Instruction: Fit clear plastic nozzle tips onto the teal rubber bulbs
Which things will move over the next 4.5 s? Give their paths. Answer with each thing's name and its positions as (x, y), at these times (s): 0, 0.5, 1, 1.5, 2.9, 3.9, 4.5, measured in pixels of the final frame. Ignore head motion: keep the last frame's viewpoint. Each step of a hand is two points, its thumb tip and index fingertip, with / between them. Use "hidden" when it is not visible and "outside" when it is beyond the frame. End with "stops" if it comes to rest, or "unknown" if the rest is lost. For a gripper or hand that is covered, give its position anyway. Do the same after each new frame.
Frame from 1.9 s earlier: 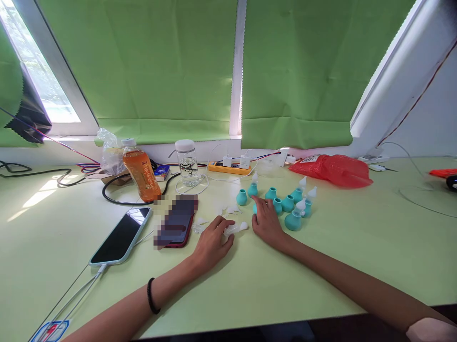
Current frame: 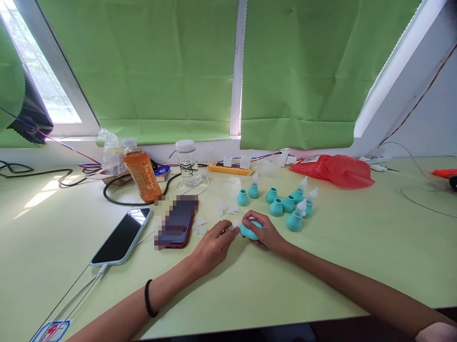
teal rubber bulb: (251, 230) (251, 237) (253, 235) (253, 238) (254, 230) (250, 237) (250, 246)
clear plastic nozzle base: (236, 227) (237, 237) (239, 233) (238, 237) (247, 220) (236, 225) (236, 230)
left hand: (231, 236)/(240, 232) (232, 245)/(245, 246) (236, 239)/(239, 235) (238, 243)/(236, 231) (222, 233)/(225, 236) (225, 217)/(229, 217) (226, 220)/(232, 220)
right hand: (243, 219)/(246, 225) (239, 226)/(243, 234) (244, 222)/(246, 231) (247, 223)/(243, 233) (247, 227)/(246, 226) (240, 235)/(238, 237) (241, 228)/(239, 240)

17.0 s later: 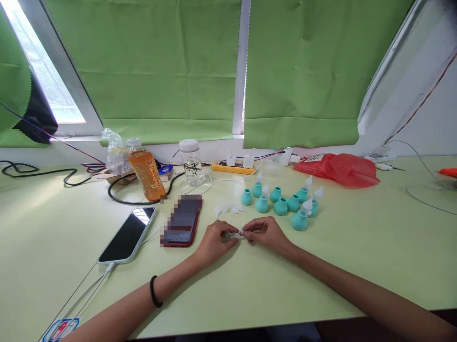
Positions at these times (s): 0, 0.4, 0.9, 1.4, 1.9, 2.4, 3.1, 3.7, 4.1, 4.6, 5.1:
teal rubber bulb: (281, 206) (281, 206) (281, 206) (281, 206) (281, 206) (281, 206) (279, 203) (278, 200) (247, 235) (249, 231) (254, 229)
clear plastic nozzle base: (234, 236) (235, 237) (236, 237) (235, 237) (236, 237) (243, 239) (244, 241) (240, 237) (231, 233) (233, 224) (238, 225)
clear plastic nozzle tip: (242, 234) (242, 237) (244, 240) (242, 239) (247, 233) (253, 226) stops
left hand: (235, 239)/(239, 233) (239, 242)/(241, 232) (239, 243)/(241, 232) (239, 241)/(241, 233) (241, 241)/(240, 234) (240, 241)/(243, 236) (240, 244)/(245, 241) (237, 242)/(242, 232) (233, 238)/(236, 230) (232, 229)/(230, 216) (234, 229)/(230, 216)
right hand: (243, 235)/(243, 234) (244, 236)/(239, 236) (246, 236)/(240, 236) (245, 238)/(240, 240) (245, 242)/(237, 242) (256, 220)/(249, 218) (276, 203)/(270, 186) (275, 200)/(273, 185) (247, 243)/(244, 219) (245, 238)/(244, 228) (247, 233)/(251, 227)

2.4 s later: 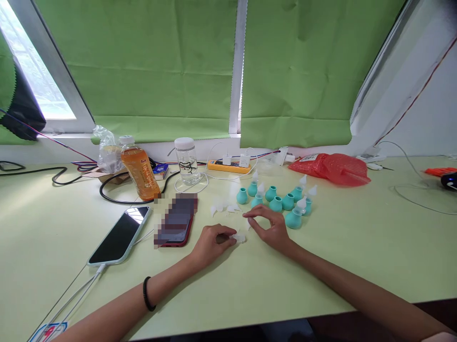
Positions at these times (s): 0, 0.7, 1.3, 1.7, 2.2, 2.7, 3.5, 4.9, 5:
teal rubber bulb: (276, 204) (274, 202) (273, 199) (242, 234) (244, 230) (249, 228) (250, 234) (263, 215) (263, 215)
clear plastic nozzle base: (239, 237) (239, 240) (235, 236) (226, 233) (228, 223) (233, 224) (237, 231) (260, 204) (259, 203)
left hand: (235, 240)/(238, 235) (235, 243)/(240, 240) (232, 241)/(237, 231) (228, 237)/(231, 229) (227, 228)/(225, 215) (229, 228)/(225, 215) (237, 235)/(234, 230) (236, 241)/(246, 225) (240, 244)/(252, 227)
right hand: (251, 218)/(244, 217) (271, 202)/(265, 185) (270, 199)/(268, 184) (242, 242)/(239, 218) (240, 236)/(239, 227) (242, 232)/(246, 225) (248, 236)/(247, 235) (253, 208)/(252, 209) (252, 210)/(251, 211)

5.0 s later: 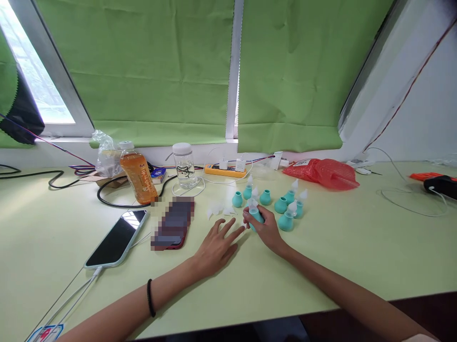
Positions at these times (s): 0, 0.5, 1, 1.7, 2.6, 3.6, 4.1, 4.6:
teal rubber bulb: (256, 218) (256, 219) (252, 232) (250, 242) (255, 226) (254, 219) stops
clear plastic nozzle base: (253, 206) (250, 211) (239, 229) (238, 241) (244, 220) (257, 209) stops
clear plastic nozzle tip: (244, 226) (241, 224) (229, 230) (231, 241) (236, 215) (259, 203) stops
small clear plastic nozzle piece: hidden hidden hidden hidden hidden (226, 212) (226, 212) (228, 221)
left hand: (235, 247)/(246, 230) (241, 227)/(246, 223) (228, 234)/(229, 226) (233, 242)/(235, 244) (226, 228)/(229, 219) (236, 255)/(241, 237) (235, 255)/(239, 235) (224, 239)/(231, 242)
right hand: (246, 213)/(245, 214) (248, 217)/(250, 215) (243, 235)/(239, 233) (241, 247)/(240, 243) (243, 225)/(239, 215) (255, 208)/(258, 204) (255, 207)/(258, 196) (224, 211)/(215, 202)

